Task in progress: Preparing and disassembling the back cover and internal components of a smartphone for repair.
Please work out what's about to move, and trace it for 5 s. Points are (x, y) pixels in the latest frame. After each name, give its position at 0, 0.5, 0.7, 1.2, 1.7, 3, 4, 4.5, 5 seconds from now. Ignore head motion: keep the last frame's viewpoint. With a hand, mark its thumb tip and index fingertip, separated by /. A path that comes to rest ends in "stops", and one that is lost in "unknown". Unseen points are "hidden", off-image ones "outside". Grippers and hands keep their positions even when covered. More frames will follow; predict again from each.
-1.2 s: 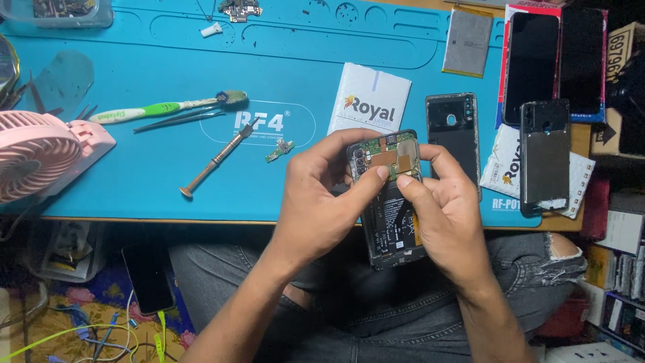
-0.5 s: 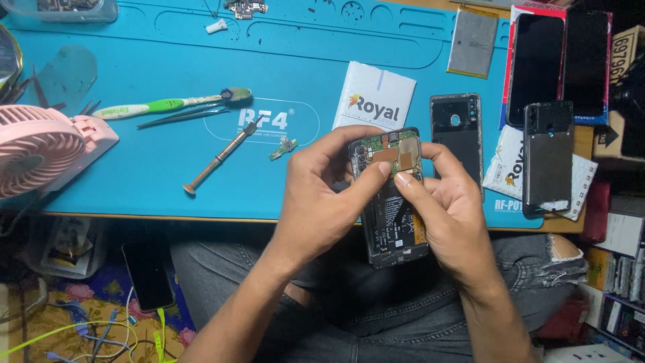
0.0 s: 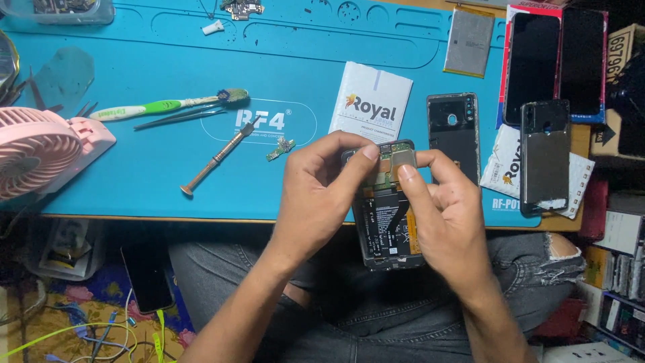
opened smartphone with exposed battery and circuit board: (388, 205) (394, 205) (393, 205) (391, 201) (391, 197) (391, 197) (395, 201) (390, 209) (401, 201)
left hand: (374, 151)/(379, 157) (387, 169)/(385, 149) (388, 168)/(386, 150) (386, 163)/(383, 148) (385, 163)/(382, 150) (384, 163)/(383, 148) (389, 167)/(389, 156) (383, 152)/(379, 170) (366, 173)/(369, 175)
right hand: (403, 172)/(388, 169) (408, 169)/(398, 162) (409, 171)/(398, 164) (402, 178)/(395, 152) (400, 174)/(397, 158) (402, 173)/(395, 150) (404, 176)/(402, 164) (401, 176)/(393, 176) (417, 161)/(406, 154)

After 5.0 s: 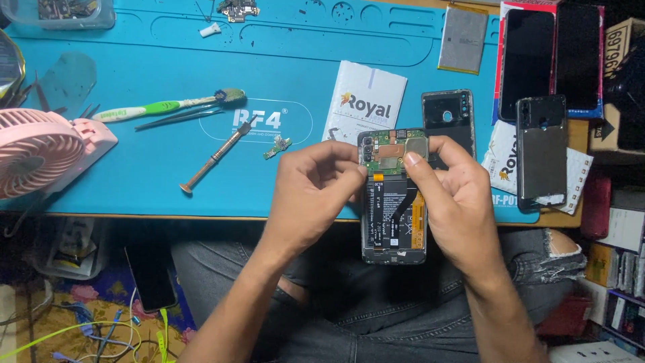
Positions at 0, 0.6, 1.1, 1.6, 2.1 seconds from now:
opened smartphone with exposed battery and circuit board: (394, 197) (388, 204) (381, 208) (373, 209) (346, 235)
left hand: (360, 170)/(363, 172) (356, 148)/(361, 162) (378, 158)/(376, 153) (373, 158)/(372, 153) (339, 184)/(337, 179)
right hand: (409, 157)/(399, 151) (401, 167)/(392, 164) (419, 182)/(390, 163) (405, 186)/(383, 164) (362, 202)/(351, 182)

